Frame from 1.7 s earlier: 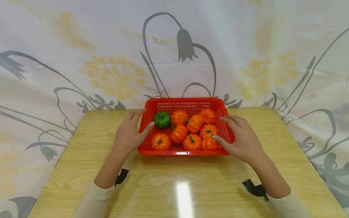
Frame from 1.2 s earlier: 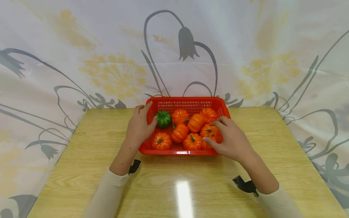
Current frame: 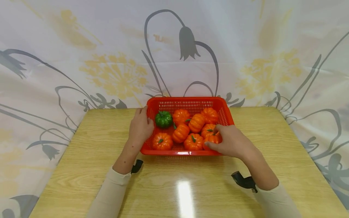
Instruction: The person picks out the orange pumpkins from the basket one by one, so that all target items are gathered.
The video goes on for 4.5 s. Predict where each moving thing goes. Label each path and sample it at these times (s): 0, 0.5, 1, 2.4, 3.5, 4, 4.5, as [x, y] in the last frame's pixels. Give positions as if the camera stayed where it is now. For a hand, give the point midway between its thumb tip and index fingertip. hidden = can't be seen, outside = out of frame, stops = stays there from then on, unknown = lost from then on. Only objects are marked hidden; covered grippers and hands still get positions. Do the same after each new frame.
small orange pumpkin: [212, 142] [214, 131] [224, 118] [242, 111] [244, 117] stops
right hand: [211, 140] [214, 129] [224, 118] [242, 113] [246, 118] [246, 118] [244, 113]

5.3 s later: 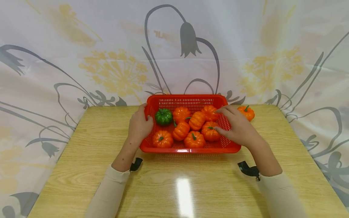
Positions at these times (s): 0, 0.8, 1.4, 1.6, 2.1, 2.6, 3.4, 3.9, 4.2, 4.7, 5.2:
small orange pumpkin: [211, 131] [210, 130] [210, 130] [210, 130] [212, 129] [220, 123] [239, 114] [253, 108] [259, 106] [265, 107] [264, 110]
right hand: [216, 122] [210, 130] [211, 131] [210, 130] [212, 128] [219, 124] [238, 114] [253, 108] [259, 106] [266, 106] [266, 109]

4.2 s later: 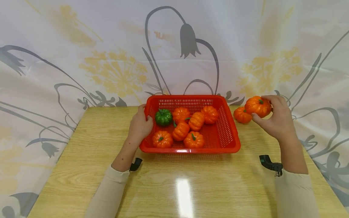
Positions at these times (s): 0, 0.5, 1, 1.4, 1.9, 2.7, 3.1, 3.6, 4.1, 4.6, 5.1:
small orange pumpkin: [258, 107] [263, 107] [263, 110] [260, 113] [257, 114] stops
right hand: [258, 107] [265, 106] [265, 109] [261, 111] [258, 113] [258, 107] [251, 104] [239, 104] [220, 109] [208, 114] [200, 117]

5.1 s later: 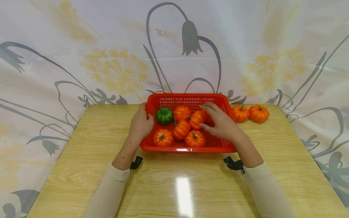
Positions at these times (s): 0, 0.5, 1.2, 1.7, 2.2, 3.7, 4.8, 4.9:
small orange pumpkin: [197, 120] [197, 121] [199, 121] [200, 120] [202, 119] [219, 114] [247, 105] [249, 105]
right hand: [201, 116] [199, 121] [200, 122] [202, 121] [205, 118] [224, 116] [251, 106] [252, 106]

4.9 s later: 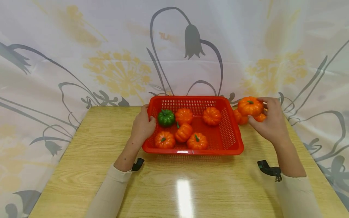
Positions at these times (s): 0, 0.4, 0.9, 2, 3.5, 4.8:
small orange pumpkin: [250, 107] [258, 106] [266, 106] [281, 110] [279, 118] [278, 116]
right hand: [254, 109] [261, 107] [270, 106] [285, 111] [283, 119] [272, 105]

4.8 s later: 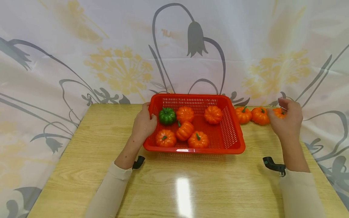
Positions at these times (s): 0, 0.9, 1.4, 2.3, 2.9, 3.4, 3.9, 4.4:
small orange pumpkin: [198, 140] [198, 140] [198, 140] [196, 139] [198, 138] [201, 137] [208, 135] [216, 136]
right hand: [274, 105] [240, 108] [217, 119] [194, 137] [196, 138] [199, 136] [205, 133] [213, 134]

